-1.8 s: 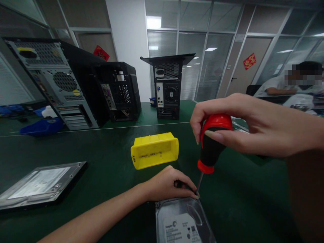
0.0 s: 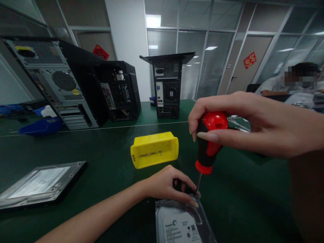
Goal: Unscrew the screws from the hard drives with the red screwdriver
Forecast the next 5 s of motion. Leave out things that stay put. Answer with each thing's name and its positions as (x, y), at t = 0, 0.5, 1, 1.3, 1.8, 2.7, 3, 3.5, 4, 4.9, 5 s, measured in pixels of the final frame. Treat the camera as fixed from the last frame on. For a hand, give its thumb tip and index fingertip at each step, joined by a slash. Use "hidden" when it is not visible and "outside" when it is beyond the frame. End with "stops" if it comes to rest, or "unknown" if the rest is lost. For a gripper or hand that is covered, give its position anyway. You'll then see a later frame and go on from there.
red and black screwdriver: (209, 147) (213, 147) (212, 147) (211, 145) (203, 145) (208, 147) (210, 148) (213, 149) (214, 151) (212, 143) (219, 146)
small metal screw: (195, 195) (196, 195) (195, 195) (196, 195) (196, 194) (196, 194) (197, 194) (197, 195) (195, 195) (189, 200) (189, 200)
right hand: (202, 140)/(196, 139) (191, 137)/(208, 138) (186, 135)/(207, 136) (189, 126)/(208, 135) (201, 135)/(195, 134) (192, 136)/(188, 143) (201, 138)/(182, 135) (201, 142)/(183, 135) (228, 143)/(191, 117) (230, 116)/(210, 109) (246, 121)/(218, 112)

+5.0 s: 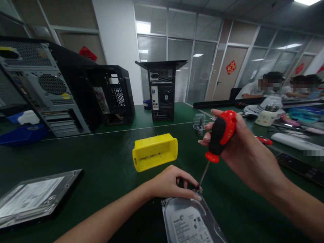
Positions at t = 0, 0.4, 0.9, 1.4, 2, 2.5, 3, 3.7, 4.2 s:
red and black screwdriver: (219, 141) (245, 153) (243, 152) (237, 150) (231, 153) (235, 152) (237, 153) (238, 153) (235, 149)
small metal screw: (198, 190) (197, 190) (199, 190) (206, 203) (205, 205) (204, 205) (205, 203) stops
left hand: (200, 201)/(201, 190) (200, 203)/(200, 190) (200, 207)/(202, 194) (207, 221)/(209, 204) (211, 225)/(209, 204) (206, 223)/(207, 206) (205, 222)/(207, 205) (206, 224)/(206, 207) (202, 206)/(211, 205)
right hand: (238, 120)/(215, 114) (259, 145)/(250, 148) (262, 145)/(264, 122) (251, 138)/(246, 119) (236, 153)/(240, 116) (236, 151)/(236, 128) (234, 156)/(244, 131) (235, 154)/(232, 131) (237, 149)/(236, 126)

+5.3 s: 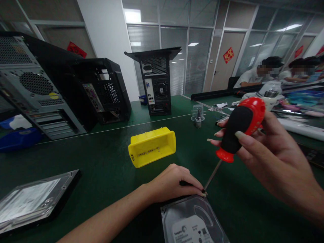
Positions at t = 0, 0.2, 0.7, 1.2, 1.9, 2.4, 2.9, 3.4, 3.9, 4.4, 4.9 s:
red and black screwdriver: (236, 134) (236, 134) (237, 134) (240, 130) (237, 134) (236, 135) (235, 135) (237, 136) (236, 137) (239, 138) (247, 143)
right hand: (238, 135)/(240, 108) (237, 135)/(240, 108) (238, 134)/(239, 108) (241, 128)/(244, 105) (237, 133)/(241, 108) (235, 135)/(240, 109) (236, 136)/(241, 109) (236, 138)/(244, 107) (237, 137)/(241, 109) (236, 143)/(253, 108) (240, 146)/(248, 120)

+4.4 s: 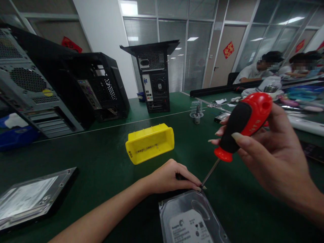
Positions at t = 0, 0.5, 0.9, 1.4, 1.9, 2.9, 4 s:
red and black screwdriver: (236, 132) (245, 137) (240, 133) (230, 132) (231, 133) (229, 135) (214, 131)
left hand: (199, 191)/(207, 189) (199, 191)/(207, 189) (198, 192)/(206, 189) (199, 192)/(205, 190) (200, 193)/(204, 189) (203, 193)/(204, 191) (206, 195)/(212, 179)
right hand: (233, 137)/(252, 102) (238, 141)/(247, 113) (235, 132)/(233, 117) (223, 143)/(220, 126) (216, 148)/(221, 128) (205, 152)/(211, 137) (205, 145)/(195, 124)

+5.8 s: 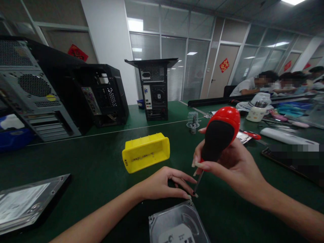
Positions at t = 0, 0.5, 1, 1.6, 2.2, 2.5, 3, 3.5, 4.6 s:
left hand: (192, 201)/(198, 185) (194, 204)/(199, 188) (195, 203)/(200, 183) (194, 204)/(201, 181) (190, 205)/(198, 201) (193, 204)/(200, 206) (194, 206)/(201, 206) (194, 203)/(201, 205) (193, 202)/(197, 201)

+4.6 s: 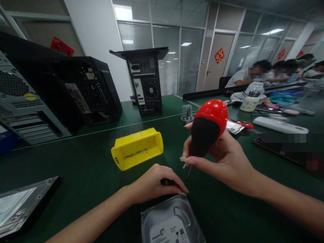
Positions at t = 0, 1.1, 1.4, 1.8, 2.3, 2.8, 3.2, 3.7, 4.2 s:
red and black screwdriver: (204, 136) (195, 157) (197, 160) (196, 163) (194, 163) (193, 162) (191, 162) (191, 163) (161, 119)
small metal screw: hidden hidden hidden (137, 202) (145, 214) (147, 212) (147, 209) (143, 209) hidden
left hand: (184, 195)/(189, 194) (192, 197)/(194, 197) (179, 178)/(178, 179) (139, 201)/(136, 201) (138, 217)/(147, 212) (140, 217)/(148, 217) (142, 211)/(149, 207) (135, 221)/(146, 207) (134, 221)/(142, 197)
right hand: (184, 159)/(187, 131) (199, 163)/(195, 153) (197, 167)/(193, 156) (195, 170)/(190, 155) (194, 171)/(190, 157) (192, 169)/(188, 157) (190, 169)/(187, 157) (191, 170)/(186, 157) (151, 118)/(163, 57)

